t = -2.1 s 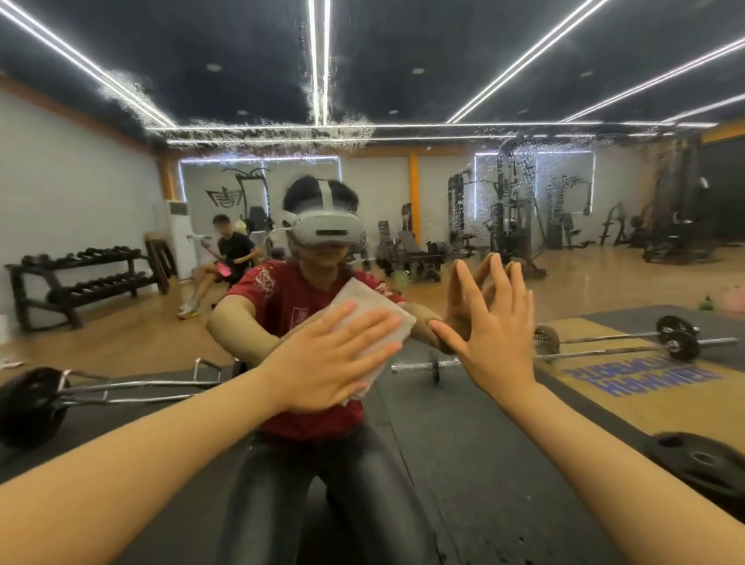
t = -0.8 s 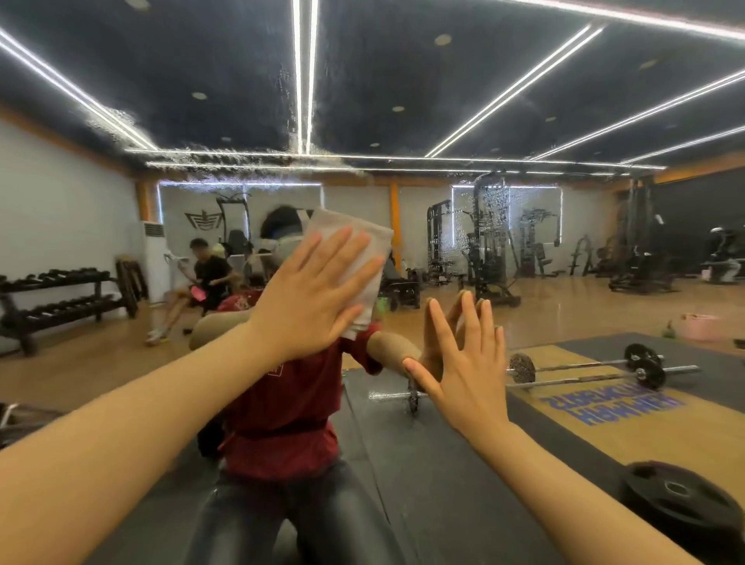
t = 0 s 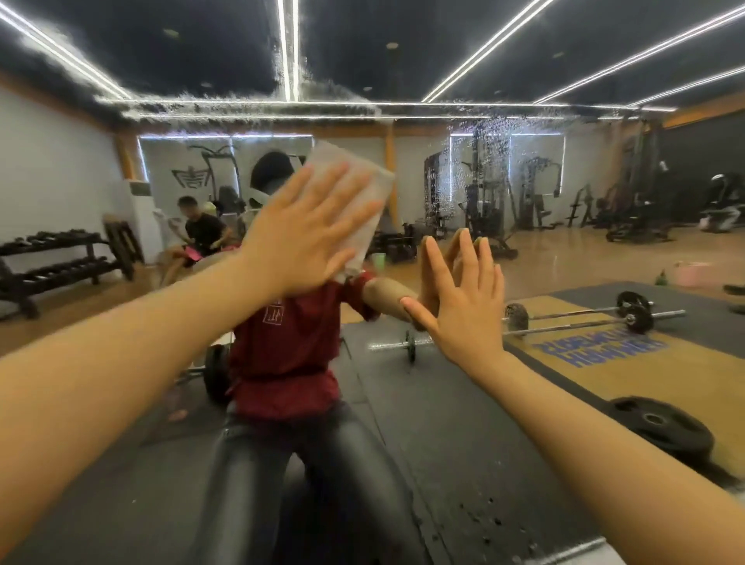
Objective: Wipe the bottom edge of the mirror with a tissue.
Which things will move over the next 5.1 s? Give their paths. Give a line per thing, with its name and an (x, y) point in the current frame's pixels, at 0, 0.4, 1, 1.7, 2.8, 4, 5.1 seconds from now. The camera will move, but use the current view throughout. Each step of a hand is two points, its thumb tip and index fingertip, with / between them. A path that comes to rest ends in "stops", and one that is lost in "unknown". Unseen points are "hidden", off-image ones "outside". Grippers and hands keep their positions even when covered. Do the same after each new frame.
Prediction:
white folded tissue: (341, 210) (360, 263) (357, 293) (383, 327) (397, 316) (423, 184) (435, 198)
left hand: (354, 244)/(373, 188) (367, 298)/(389, 248) (366, 328)/(387, 282) (385, 361)/(412, 319) (408, 351)/(434, 315) (442, 218)/(455, 163) (442, 234)/(466, 190)
right hand: (406, 291)/(432, 241) (440, 292)/(457, 250) (451, 304)/(462, 261) (462, 305)/(462, 260) (487, 300)/(491, 257) (476, 303)/(490, 258) (476, 305)/(490, 260)

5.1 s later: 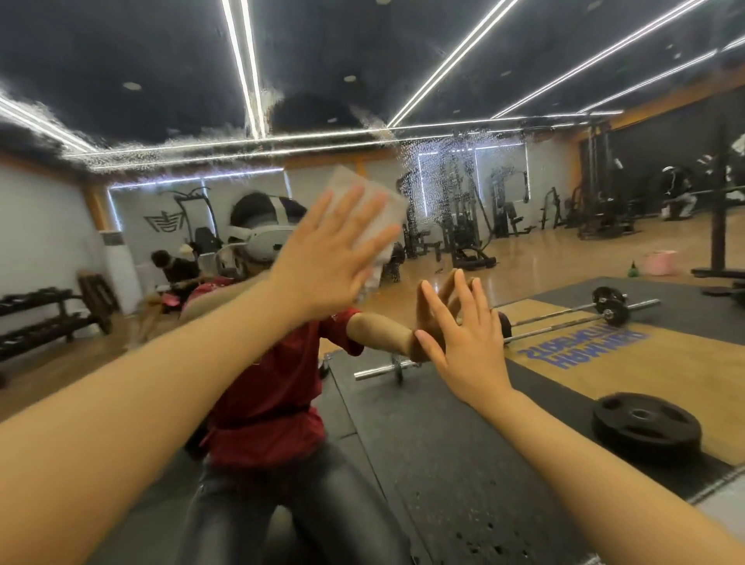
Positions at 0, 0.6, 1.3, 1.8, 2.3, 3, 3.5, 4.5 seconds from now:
white folded tissue: (359, 228) (357, 283) (389, 365) (375, 365) (350, 250) (353, 263) (353, 261) (430, 225)
left hand: (371, 264)/(389, 217) (377, 315)/(388, 259) (396, 398)/(416, 351) (391, 396)/(405, 346) (375, 281)/(377, 225) (366, 277)/(378, 239) (364, 279)/(378, 235) (449, 230)/(436, 183)
right hand: (418, 330)/(427, 283) (418, 341)/(430, 281) (458, 364)/(456, 292) (454, 374)/(453, 297) (450, 337)/(468, 276) (443, 331)/(456, 280) (465, 322)/(483, 270) (523, 224)/(526, 185)

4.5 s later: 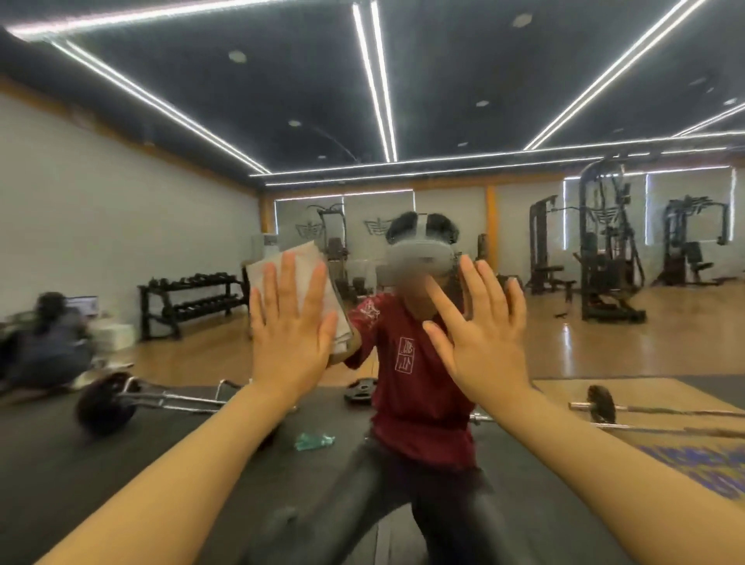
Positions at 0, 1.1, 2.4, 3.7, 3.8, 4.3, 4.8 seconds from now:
white folded tissue: (298, 305) (232, 249) (349, 225) (255, 343) (287, 339) (246, 371) (208, 405)
left hand: (328, 312)/(315, 262) (259, 248)/(237, 207) (373, 241)/(381, 192) (287, 349)/(271, 300) (325, 349)/(316, 300) (279, 382)/(265, 332) (246, 414)/(234, 367)
right hand: (429, 318)/(434, 273) (435, 318)/(438, 272) (435, 317)/(438, 275) (434, 318)/(439, 274) (434, 318)/(439, 274) (419, 388)/(418, 343) (420, 386)/(423, 342)

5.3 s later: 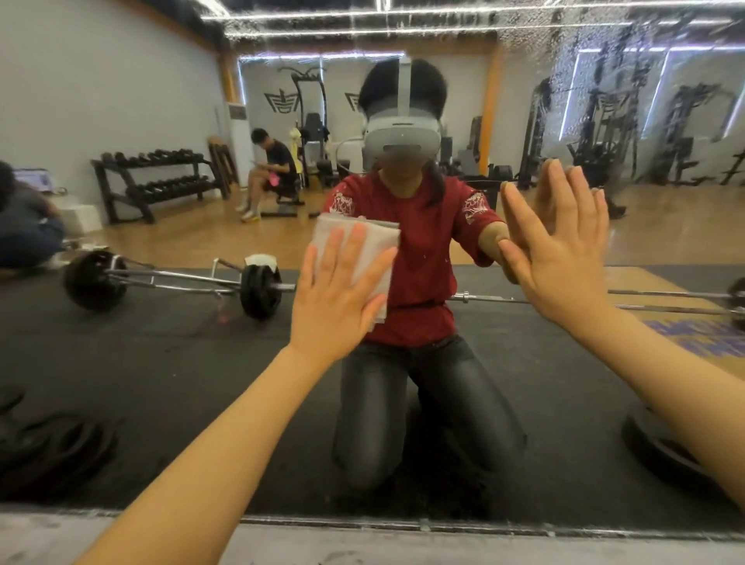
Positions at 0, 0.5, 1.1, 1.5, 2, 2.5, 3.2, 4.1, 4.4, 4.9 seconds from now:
white folded tissue: (354, 266) (380, 279) (384, 326) (406, 308) (431, 286) (460, 284) (487, 187) (488, 119) (505, 72) (516, 34)
left hand: (377, 290)/(385, 242) (395, 307)/(412, 260) (397, 352)/(417, 314) (420, 337)/(443, 298) (441, 316)/(472, 271) (467, 312)/(496, 265) (493, 206)/(520, 136) (398, 93)/(401, 41) stops
right hand: (504, 230)/(515, 181) (505, 228)/(515, 181) (504, 225)/(515, 179) (504, 226)/(515, 180) (541, 219)/(545, 166) (585, 226)/(596, 174) (579, 228)/(597, 176) (467, 142)/(479, 75) (468, 85)/(505, 2) (471, 47)/outside

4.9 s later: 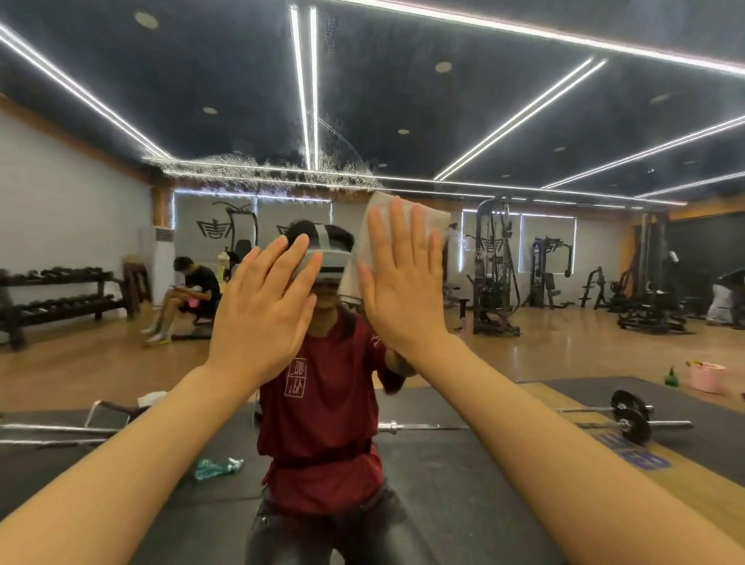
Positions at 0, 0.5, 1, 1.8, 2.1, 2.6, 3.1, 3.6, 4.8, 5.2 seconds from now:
white folded tissue: (398, 252) (438, 259) (481, 247) (572, 263) (561, 299) (578, 318) (463, 284) (443, 345) (484, 400) (474, 474)
left hand: (309, 289)/(308, 249) (319, 291)/(309, 247) (319, 289)/(309, 247) (318, 290)/(309, 247) (320, 289)/(309, 248) (318, 289)/(308, 248) (319, 291)/(310, 247) (318, 292)/(309, 248) (389, 409)/(404, 355) (397, 405)/(404, 356)
right hand: (365, 258)/(380, 207) (399, 263)/(423, 216) (451, 242)/(483, 206) (549, 253)/(588, 228) (537, 289)/(572, 264) (556, 304)/(593, 283) (427, 289)/(452, 242) (407, 352)/(432, 301) (447, 409)/(472, 358) (439, 486)/(462, 432)

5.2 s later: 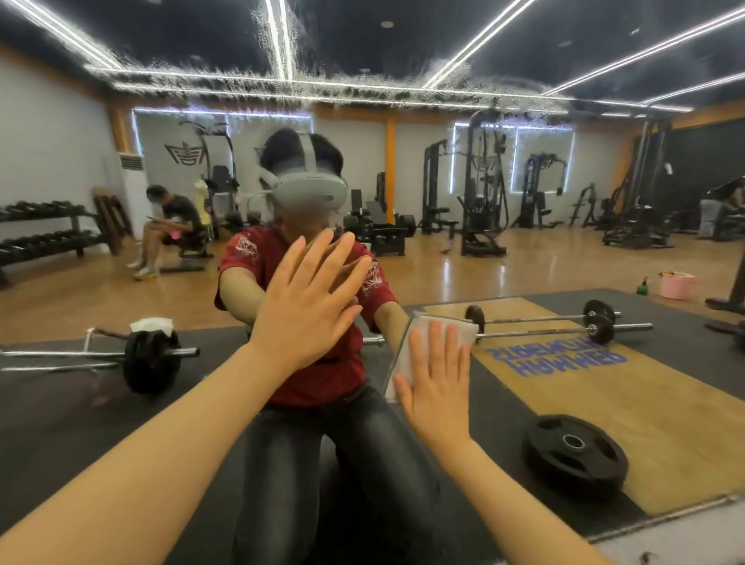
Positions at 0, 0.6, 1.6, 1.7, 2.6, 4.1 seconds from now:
white folded tissue: (430, 356) (451, 363) (520, 250) (516, 283) (444, 381) (535, 388)
right hand: (398, 369)/(419, 321) (423, 371)/(455, 329) (495, 247)/(532, 218) (492, 277)/(529, 254) (416, 379)/(453, 345) (523, 379)/(555, 368)

